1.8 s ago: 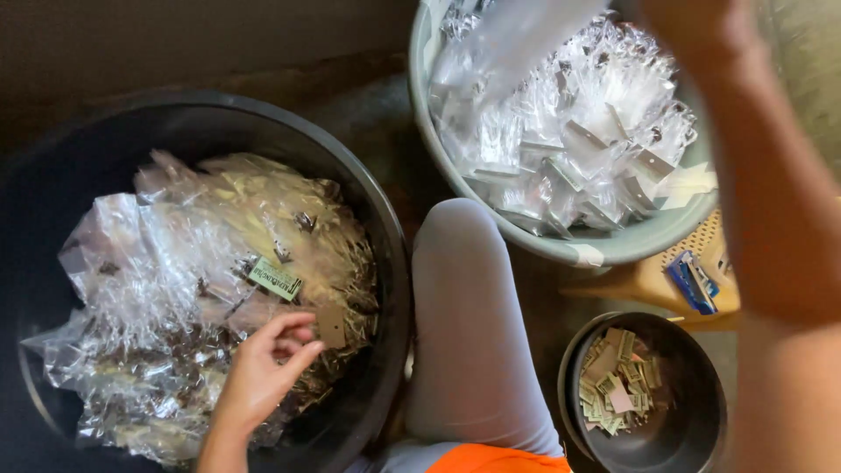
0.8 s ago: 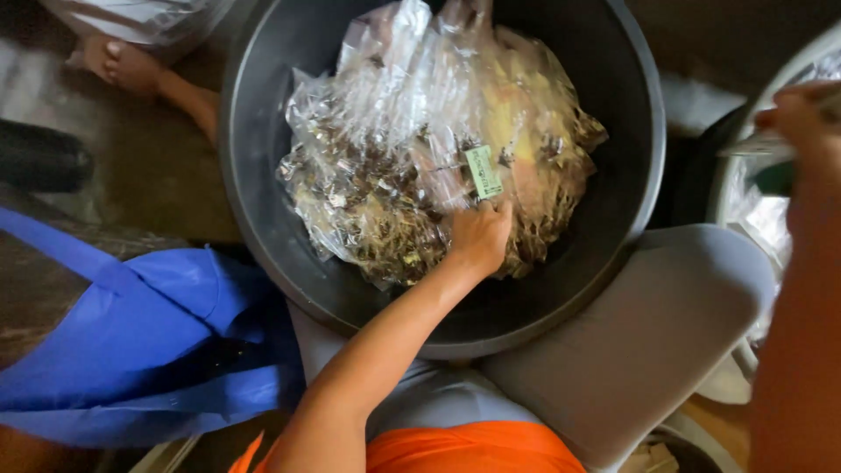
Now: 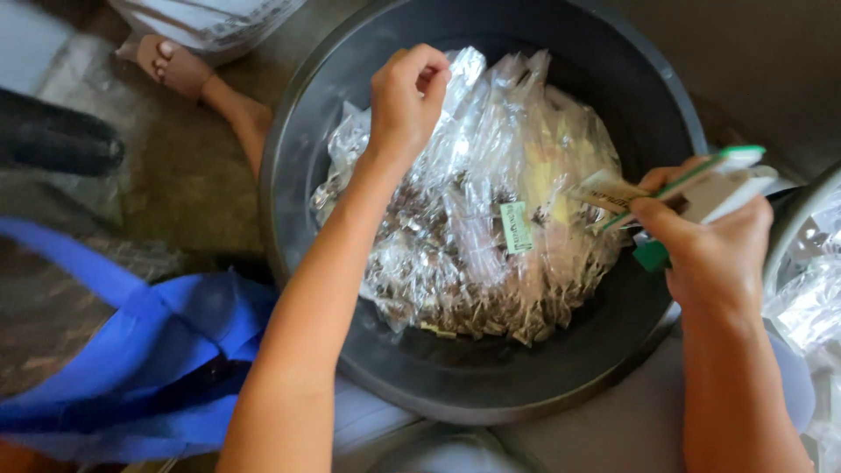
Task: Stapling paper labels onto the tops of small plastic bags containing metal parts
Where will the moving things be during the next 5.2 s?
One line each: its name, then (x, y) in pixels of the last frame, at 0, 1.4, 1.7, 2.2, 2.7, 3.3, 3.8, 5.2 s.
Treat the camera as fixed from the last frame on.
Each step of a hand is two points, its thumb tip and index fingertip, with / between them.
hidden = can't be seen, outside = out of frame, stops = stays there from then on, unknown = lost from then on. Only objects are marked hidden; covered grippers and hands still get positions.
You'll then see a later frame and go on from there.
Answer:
green and white stapler: (696, 197) (784, 319) (765, 299) (620, 218) (750, 224) (769, 220) (661, 224) (644, 182)
brown paper label with clear bags: (610, 197) (628, 337) (599, 319) (545, 291) (638, 195) (671, 189) (592, 215) (575, 248)
left hand: (443, 78)/(444, 72) (584, 335)/(642, 375) (564, 306)/(576, 304) (566, 290)/(550, 278) (499, 91)/(503, 88) (520, 114)/(517, 110) (598, 159)/(584, 138) (585, 252)/(576, 242)
right hand: (647, 212)/(676, 179) (650, 316)/(725, 294) (659, 281)/(728, 265) (605, 178)/(605, 216) (673, 217)/(689, 201) (712, 212)/(741, 201) (612, 219)/(640, 223) (623, 141)/(624, 187)

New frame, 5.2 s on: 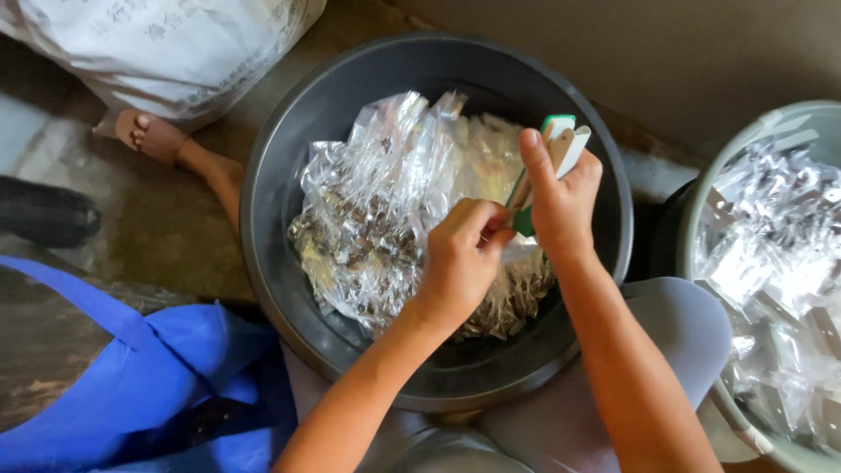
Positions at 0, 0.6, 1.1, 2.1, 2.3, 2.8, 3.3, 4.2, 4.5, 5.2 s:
green and white stapler: (549, 164) (638, 184) (634, 184) (598, 185) (598, 193) (601, 153) (569, 158) (588, 206) (531, 236) (571, 222)
brown paper label with clear bags: (503, 221) (572, 157) (563, 163) (532, 210) (519, 211) (516, 204) (502, 212) (518, 198) (498, 210) (508, 231)
left hand: (519, 229)/(507, 219) (453, 98)/(455, 90) (403, 127)/(391, 140) (536, 223)/(549, 218) (535, 253)/(538, 204) (526, 206)/(522, 189) (508, 216)/(496, 210) (512, 212)/(473, 182) (501, 226)/(494, 195) (518, 241)/(504, 153)
right hand: (526, 135)/(537, 171) (595, 191)/(621, 166) (589, 186)/(602, 177) (546, 215)/(560, 186) (548, 219)/(567, 187) (580, 125)/(577, 147) (550, 121)/(553, 160) (525, 213)/(555, 200) (501, 228)/(524, 217) (529, 233)/(547, 222)

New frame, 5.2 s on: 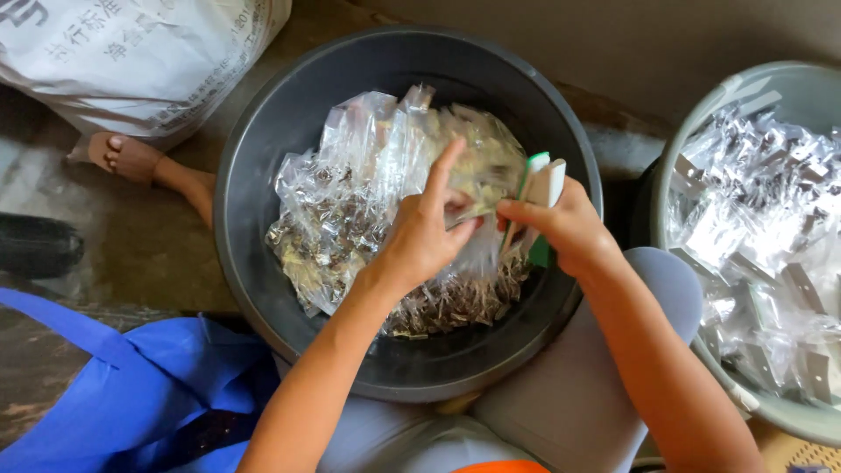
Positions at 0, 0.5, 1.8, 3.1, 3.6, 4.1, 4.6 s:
green and white stapler: (536, 197) (550, 181) hidden (526, 168) (558, 145) (554, 158) (534, 157)
brown paper label with clear bags: (476, 213) (500, 207) outside hidden hidden hidden hidden
green printed paper label with clear bags: (456, 253) (456, 253) (456, 253) (447, 200) (485, 169) (465, 180) (388, 207)
left hand: (486, 221)/(461, 136) (486, 225)/(499, 195) (437, 277)/(439, 256) (450, 216)/(442, 214) (420, 230)/(404, 256) (406, 173)/(393, 169) (435, 221)/(390, 191)
right hand: (497, 212)/(514, 200) (519, 210)/(531, 192) outside (501, 197)/(498, 175) (535, 171)/(538, 143) (511, 182)/(521, 167) (480, 178)/(493, 153)

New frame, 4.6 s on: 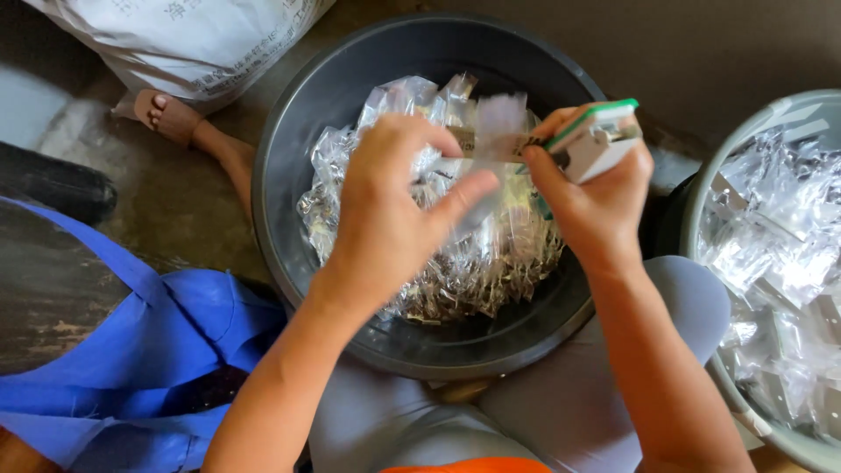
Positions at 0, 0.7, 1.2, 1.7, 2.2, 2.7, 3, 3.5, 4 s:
green and white stapler: (594, 142) (607, 177) (628, 158) (574, 138) (617, 137) (646, 139) (625, 146) (560, 162) (635, 156)
green printed paper label with clear bags: (489, 147) (500, 187) (519, 189) (500, 207) (518, 157) (568, 139) (543, 159) (492, 175) (531, 173)
left hand: (496, 189)/(458, 154) (517, 192)/(516, 138) (506, 198)/(513, 186) (526, 207)/(513, 193) (536, 164)/(521, 144) (429, 212)/(422, 228) (439, 168)/(423, 184) (488, 194)/(461, 179) (495, 206)/(526, 186)
right hand: (535, 159)/(554, 134) (541, 202)/(569, 173) (615, 154)/(625, 128) (573, 107)/(566, 136) (556, 142)/(586, 137) (600, 140)/(616, 128) (573, 161)/(584, 149) (516, 162)/(535, 153) (565, 186)/(591, 167)

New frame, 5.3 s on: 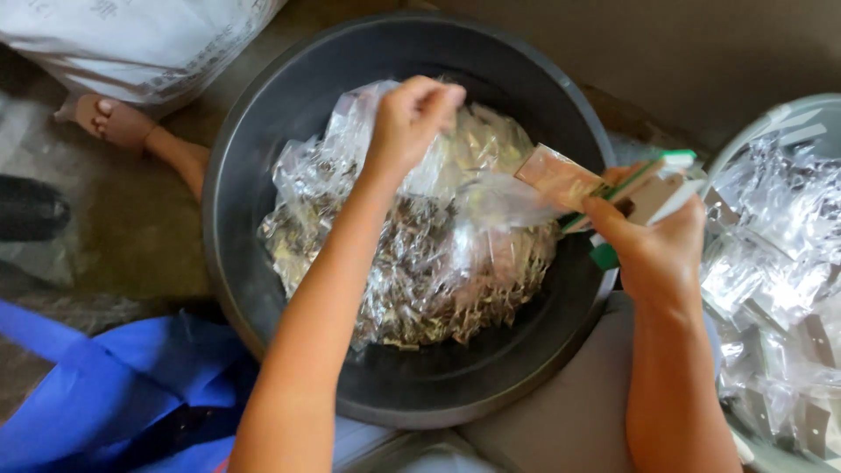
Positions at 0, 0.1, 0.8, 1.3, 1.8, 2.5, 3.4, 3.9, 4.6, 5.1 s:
green and white stapler: (641, 200) (660, 195) (596, 192) (625, 222) (621, 234) (589, 167) (580, 215) (507, 239) (568, 228) outside
green printed paper label with clear bags: (559, 179) (572, 173) (511, 187) (475, 212) (509, 234) (493, 245) (487, 217) (472, 227) (486, 235) (712, 246)
left hand: (454, 106)/(453, 107) (437, 92)/(426, 109) (445, 136)/(437, 140) (497, 261)/(485, 197) (495, 286)/(522, 266) (516, 250)/(500, 222) (477, 223)/(450, 194) (461, 225)/(452, 202) (487, 241)/(498, 176) (509, 347)/(515, 306)
right hand: (597, 209)/(613, 181) (609, 205)/(629, 182) (547, 207)/(568, 186) (536, 233)/(590, 208) (540, 242)/(582, 223) (575, 121)/(571, 162) (522, 230)/(547, 213) (494, 241)/(509, 221) (521, 238)/(537, 233) (775, 265)/(789, 255)

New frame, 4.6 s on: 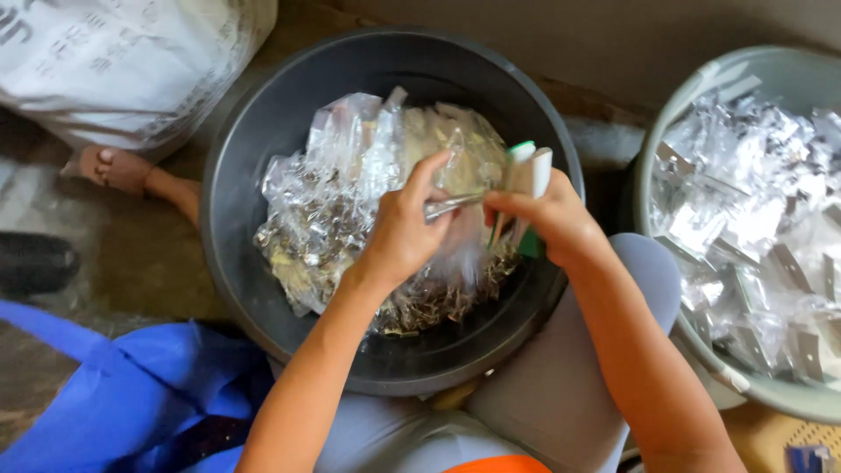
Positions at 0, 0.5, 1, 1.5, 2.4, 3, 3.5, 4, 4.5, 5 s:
green and white stapler: (523, 187) (762, 171) (752, 223) (741, 278) (642, 294) (640, 298) (640, 297) (635, 295) stops
green printed paper label with clear bags: (455, 205) (650, 181) hidden hidden hidden hidden hidden hidden hidden hidden
left hand: (458, 211)/(454, 151) (499, 309)/(500, 274) (454, 289)/(457, 271) (566, 328)/(568, 232) (650, 346)/(643, 302) stops
right hand: (485, 202)/(498, 197) (706, 187)/(713, 175) outside (676, 269)/(725, 251) outside (628, 460)/(623, 462) (644, 460)/(640, 455) (681, 441)/(642, 455) (696, 436)/(650, 450) (640, 426)/(630, 435)

